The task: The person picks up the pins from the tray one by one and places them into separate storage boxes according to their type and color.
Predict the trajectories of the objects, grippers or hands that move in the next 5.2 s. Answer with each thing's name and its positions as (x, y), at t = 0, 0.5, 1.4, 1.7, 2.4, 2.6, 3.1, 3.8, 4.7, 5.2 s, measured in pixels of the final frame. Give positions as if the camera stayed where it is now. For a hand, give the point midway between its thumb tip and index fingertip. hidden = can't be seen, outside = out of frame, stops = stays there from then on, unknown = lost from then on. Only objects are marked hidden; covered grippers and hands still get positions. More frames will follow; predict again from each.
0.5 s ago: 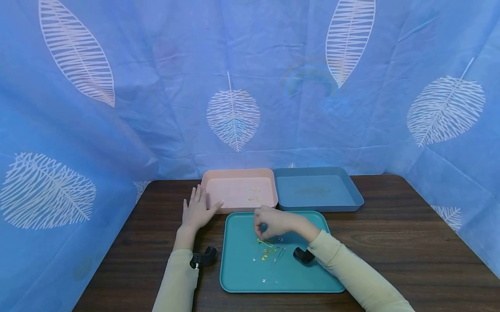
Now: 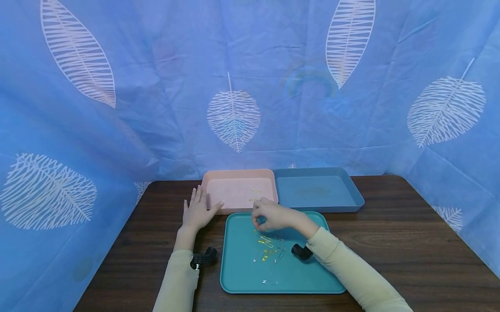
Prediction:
gold safety pin: (256, 231) (254, 218) (249, 201) (247, 197) stops
right hand: (263, 230) (259, 216) (254, 198) (253, 195) (251, 192) (251, 192) (253, 191) (257, 193) (263, 200) (269, 207)

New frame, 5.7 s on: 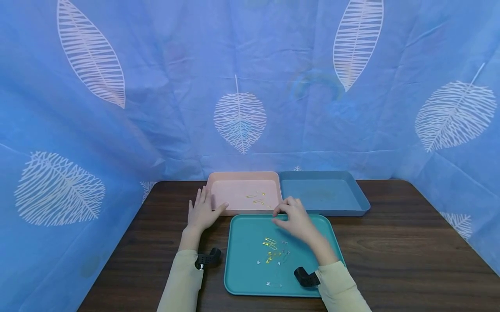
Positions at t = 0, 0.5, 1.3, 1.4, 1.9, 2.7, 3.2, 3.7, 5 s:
gold safety pin: (270, 240) (270, 240) (269, 239) (269, 240) (269, 239) (269, 233) (267, 227) (264, 220) (254, 192)
right hand: (279, 220) (279, 231) (277, 240) (277, 240) (280, 237) (279, 234) (276, 228) (273, 220) (263, 191)

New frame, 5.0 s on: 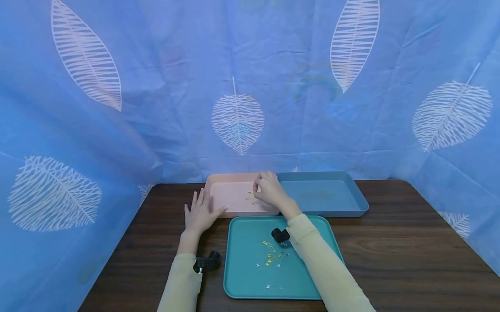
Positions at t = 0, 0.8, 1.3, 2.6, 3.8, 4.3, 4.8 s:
right hand: (262, 193) (256, 186) (255, 187) (258, 191) (272, 215) (276, 230) (281, 243)

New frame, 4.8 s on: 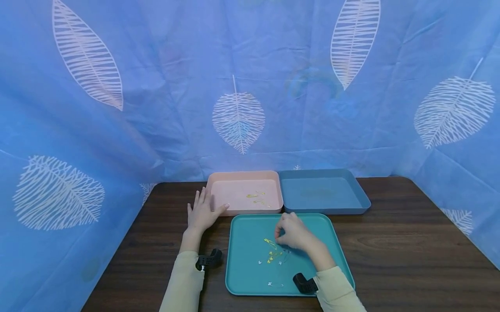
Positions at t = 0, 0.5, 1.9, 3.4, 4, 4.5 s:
gold safety pin: (270, 243) (270, 242) (266, 240) (263, 237) (265, 230) (263, 221)
right hand: (282, 241) (281, 242) (276, 239) (275, 235) (274, 230) (271, 220)

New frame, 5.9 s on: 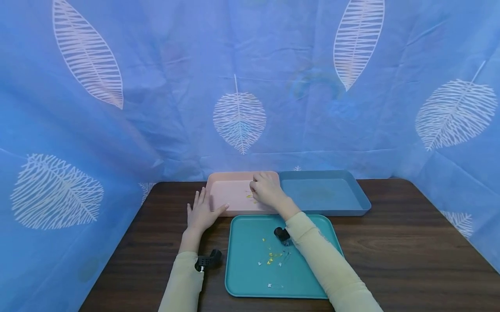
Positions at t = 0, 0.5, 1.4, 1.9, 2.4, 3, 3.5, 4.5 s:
gold safety pin: (253, 193) (252, 187) (250, 183) (248, 185) (248, 192) stops
right hand: (261, 191) (258, 185) (256, 182) (253, 181) (251, 182) (254, 187) (257, 196) (267, 218)

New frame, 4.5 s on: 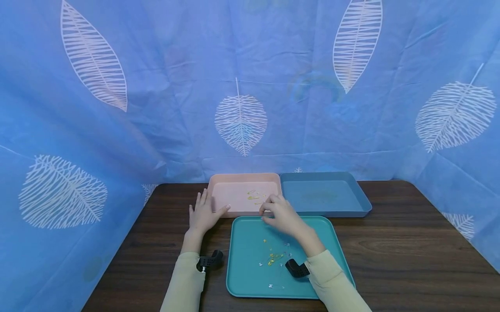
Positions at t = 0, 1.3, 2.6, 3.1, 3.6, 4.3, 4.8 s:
small gold pin: (265, 241) (264, 241) (264, 234) (263, 223) (256, 212) (251, 200) (249, 199)
right hand: (267, 219) (272, 243) (272, 235) (271, 221) (264, 208) (259, 199) (257, 199)

